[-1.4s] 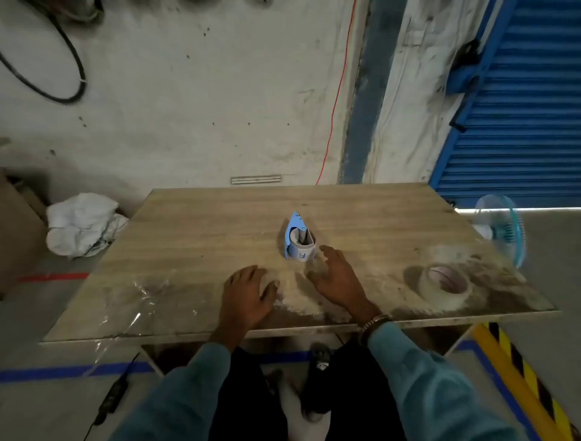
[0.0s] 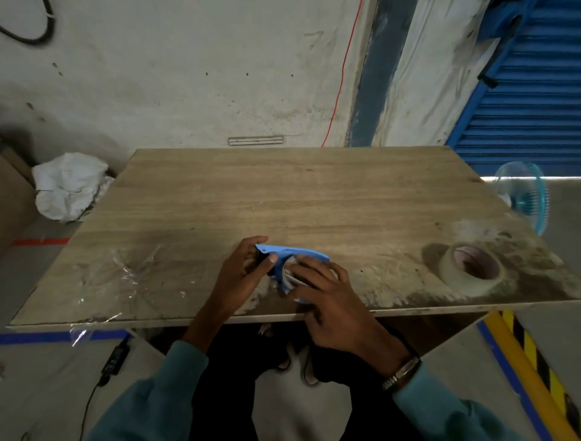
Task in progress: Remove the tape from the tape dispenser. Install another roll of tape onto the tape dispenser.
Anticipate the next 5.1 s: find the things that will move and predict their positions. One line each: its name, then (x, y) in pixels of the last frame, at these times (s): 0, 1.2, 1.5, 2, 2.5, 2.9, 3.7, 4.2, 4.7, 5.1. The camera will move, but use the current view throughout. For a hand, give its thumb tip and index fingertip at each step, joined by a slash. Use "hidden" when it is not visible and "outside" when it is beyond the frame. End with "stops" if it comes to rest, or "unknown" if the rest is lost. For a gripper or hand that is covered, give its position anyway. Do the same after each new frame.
used-up tape roll with blue label: (298, 275) (311, 265) (360, 223) (369, 239) stops
full roll of clear tape: (471, 269) (471, 269) (471, 269) (471, 269) (469, 262) (333, 264) (304, 281) (299, 286) (291, 299) (294, 301)
left hand: (273, 256)/(267, 240) (285, 270)/(279, 246) (284, 269)/(278, 244) (285, 266)/(279, 244) (284, 271)/(277, 242) (284, 270)/(277, 243) (275, 279)/(278, 244) (264, 272)/(272, 247) (261, 269)/(271, 244) (256, 273)/(272, 258)
right hand: (310, 315)/(289, 297) (292, 282)/(316, 246) (336, 233)/(371, 208) (394, 246)/(416, 224) (436, 270)/(451, 261) (320, 298)/(337, 290) (304, 314)/(306, 288) (277, 304)/(299, 260) (303, 323)/(276, 283) (310, 325)/(278, 294)

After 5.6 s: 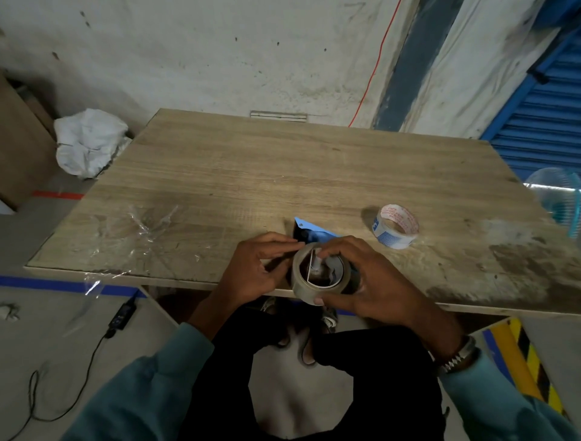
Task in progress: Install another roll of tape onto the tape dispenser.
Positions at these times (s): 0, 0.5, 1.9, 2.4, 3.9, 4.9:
blue tape dispenser: (314, 235) (318, 237) (316, 239) (317, 238) (317, 229) (328, 225)
full roll of clear tape: (320, 274) (331, 272) (333, 273) (333, 271) (330, 262) (332, 260)
left hand: (289, 257)/(301, 241) (298, 269)/(301, 256) (304, 265)/(304, 263) (301, 268)/(302, 266) (296, 282)/(282, 285) (285, 265)/(270, 267)
right hand: (319, 298)/(320, 255) (327, 306)/(331, 290) (326, 303)/(335, 290) (325, 299)/(335, 288) (319, 289)/(325, 235) (318, 285)/(325, 222)

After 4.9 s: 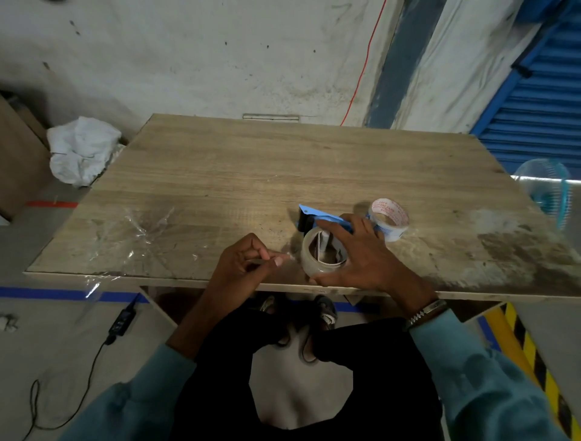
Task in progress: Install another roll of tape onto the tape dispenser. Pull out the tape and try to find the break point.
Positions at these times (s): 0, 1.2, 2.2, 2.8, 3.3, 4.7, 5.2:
blue tape dispenser: (320, 220) (338, 221) (355, 246) (353, 244) (353, 245) (311, 219) (333, 232)
full roll of clear tape: (325, 253) (331, 257) (355, 284) (357, 283) (358, 282) (318, 259) (334, 272)
left hand: (280, 260)/(266, 262) (274, 256)/(267, 257) (245, 211)/(241, 214) (292, 262)/(282, 269) (265, 253)/(279, 251) (311, 245)/(309, 236) (328, 271)/(319, 248)
right hand: (312, 278)/(318, 217) (338, 241)/(346, 240) (360, 272)/(346, 231) (356, 269)/(350, 243) (355, 266)/(352, 243) (328, 272)/(320, 255) (346, 291)/(338, 278)

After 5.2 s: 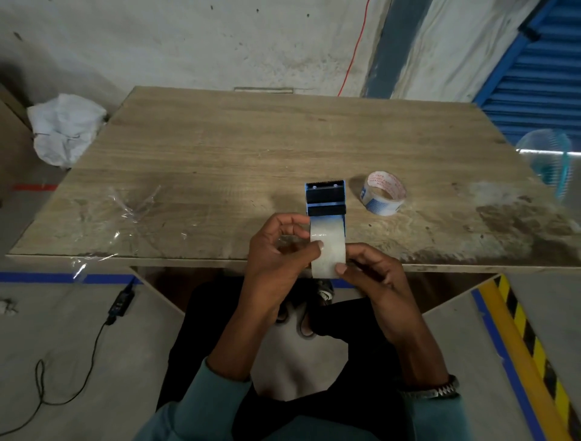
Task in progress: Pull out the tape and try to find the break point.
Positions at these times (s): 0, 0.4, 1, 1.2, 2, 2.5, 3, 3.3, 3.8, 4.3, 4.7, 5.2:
blue tape dispenser: (326, 206) (340, 217) (327, 216) (322, 214) (303, 218) (305, 218) (310, 221) (316, 225) (323, 229) (334, 226) (319, 229) (314, 225)
full roll of clear tape: (328, 247) (338, 261) (334, 260) (332, 254) (317, 257) (317, 257) (323, 261) (329, 264) (335, 268) (338, 268) (329, 269) (327, 264)
left hand: (321, 246)/(311, 222) (332, 272)/(328, 236) (331, 268)/(331, 235) (331, 263)/(329, 234) (311, 252)/(297, 250) (302, 254)/(300, 237) (316, 263)/(316, 253) (325, 269)/(325, 261) (330, 278)/(314, 262) (320, 274)/(321, 259) (316, 262)/(316, 263) (305, 269)/(311, 255)
right hand: (340, 266)/(332, 253) (344, 238)/(331, 247) (329, 251)/(324, 254) (336, 260)/(326, 253) (324, 264)/(311, 250) (326, 266)/(314, 253) (327, 254)/(317, 261) (336, 244)/(321, 250) (332, 260)/(325, 262) (335, 271)/(325, 256) (330, 275)/(319, 259) (332, 256)/(317, 252)

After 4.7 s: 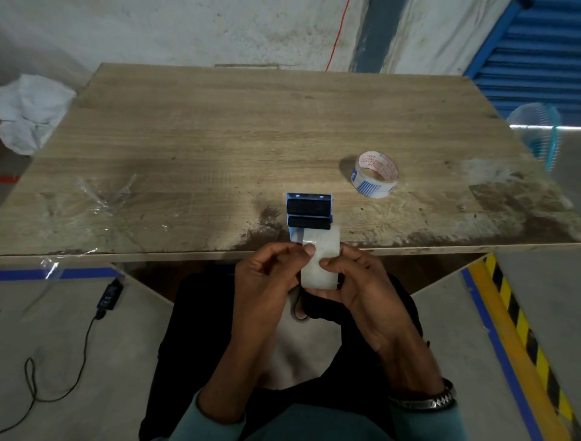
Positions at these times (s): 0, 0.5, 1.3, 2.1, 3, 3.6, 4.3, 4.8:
blue tape dispenser: (309, 216) (303, 211) (301, 214) (288, 221) (302, 214) (302, 216) (301, 217) (298, 222)
full roll of clear tape: (320, 257) (318, 253) (314, 253) (308, 257) (319, 256) (318, 257) (319, 258) (317, 262)
left hand: (307, 252)/(307, 252) (296, 259)/(301, 244) (299, 262)/(296, 259) (283, 265)/(287, 268) (309, 263)/(313, 228) (309, 248)/(310, 242) (302, 253)/(310, 239) (305, 259)/(309, 254)
right hand: (321, 263)/(309, 248) (324, 244)/(307, 240) (319, 243)/(304, 250) unknown

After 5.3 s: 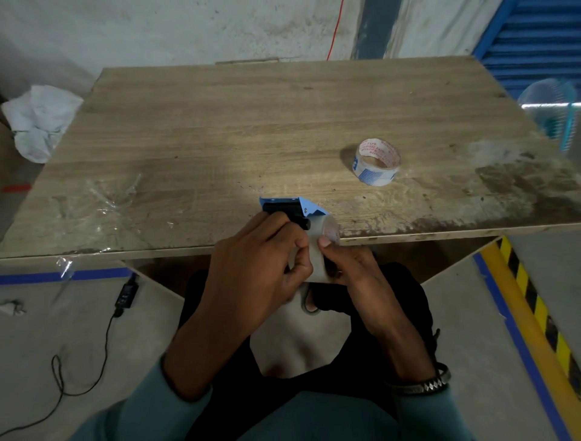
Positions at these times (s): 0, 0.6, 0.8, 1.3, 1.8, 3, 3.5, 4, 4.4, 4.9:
blue tape dispenser: (292, 211) (294, 205) (290, 210) (289, 207) (305, 204) (288, 201) (276, 194) (290, 176) stops
full roll of clear tape: (319, 249) (317, 245) (316, 246) (315, 244) (321, 242) (326, 222) (328, 178) (328, 184) (312, 181) (335, 207)
left hand: (301, 252)/(297, 248) (301, 248)/(306, 228) (302, 248)/(304, 238) (293, 240)/(295, 241) (283, 249)/(287, 243) (252, 213)/(255, 212) (281, 208)/(271, 188) (272, 178)/(263, 183) (315, 183)/(302, 138) (328, 227)/(329, 159)

